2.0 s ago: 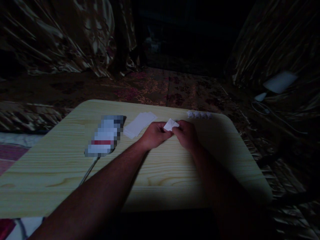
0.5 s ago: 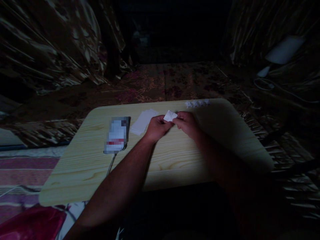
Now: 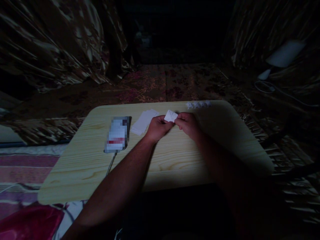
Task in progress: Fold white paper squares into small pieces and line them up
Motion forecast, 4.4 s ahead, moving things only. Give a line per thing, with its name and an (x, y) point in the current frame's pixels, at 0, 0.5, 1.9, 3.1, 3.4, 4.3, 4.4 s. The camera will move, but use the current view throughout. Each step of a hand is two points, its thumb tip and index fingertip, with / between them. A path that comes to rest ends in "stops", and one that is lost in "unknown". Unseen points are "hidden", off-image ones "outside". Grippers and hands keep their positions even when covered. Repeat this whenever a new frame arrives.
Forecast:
small folded white paper: (170, 116) (172, 122) (171, 122) (168, 132) (169, 134) stops
left hand: (175, 124)/(171, 126) (171, 118)/(170, 117) (170, 120)/(168, 121) (170, 128)/(168, 129) (171, 130)/(170, 130) (170, 133)/(171, 133) (170, 134)/(171, 133)
right hand: (176, 122)/(178, 124) (175, 124)/(176, 126) (173, 120)/(174, 119) (172, 129)/(172, 127) (172, 129)/(173, 128) stops

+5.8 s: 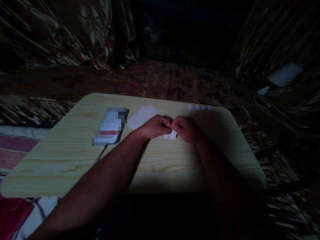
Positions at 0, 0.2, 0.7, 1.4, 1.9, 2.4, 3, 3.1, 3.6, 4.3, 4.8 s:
small folded white paper: (171, 135) (171, 135) (171, 134) (172, 133) (172, 133) (172, 132) (172, 123) stops
left hand: (171, 132)/(172, 132) (171, 132)/(172, 132) (171, 132)/(171, 131) (173, 129)/(171, 131) (173, 130)/(171, 130) (174, 129)/(172, 129) (172, 120)/(169, 120) stops
right hand: (173, 127)/(172, 128) (173, 127)/(172, 128) (172, 126)/(172, 127) (175, 125)/(173, 122) (175, 125)/(174, 121) (175, 124)/(175, 120) (173, 123)/(175, 124) stops

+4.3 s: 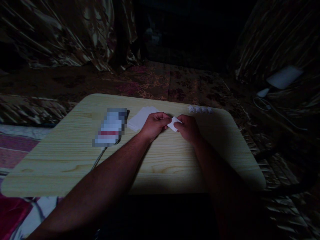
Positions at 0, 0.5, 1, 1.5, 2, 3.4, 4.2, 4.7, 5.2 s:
small folded white paper: (174, 124) (174, 123) (174, 123) (175, 123) (176, 122) (176, 121) (176, 123) (171, 123) (170, 116)
right hand: (175, 124)/(175, 126) (175, 124)/(175, 125) (176, 123)/(176, 125) (175, 123)/(176, 124) (176, 121)/(176, 122) (176, 122)/(176, 123) (177, 118)/(177, 119) (175, 125)/(176, 124) (176, 121)/(178, 118)

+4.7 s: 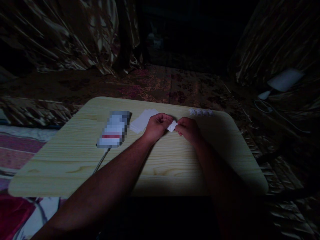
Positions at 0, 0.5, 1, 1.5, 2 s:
small folded white paper: (173, 126) (171, 119) stops
right hand: (176, 127)/(177, 127) (177, 123)/(180, 120) (179, 123)/(176, 120) (177, 123)/(176, 123) (177, 123)/(176, 124)

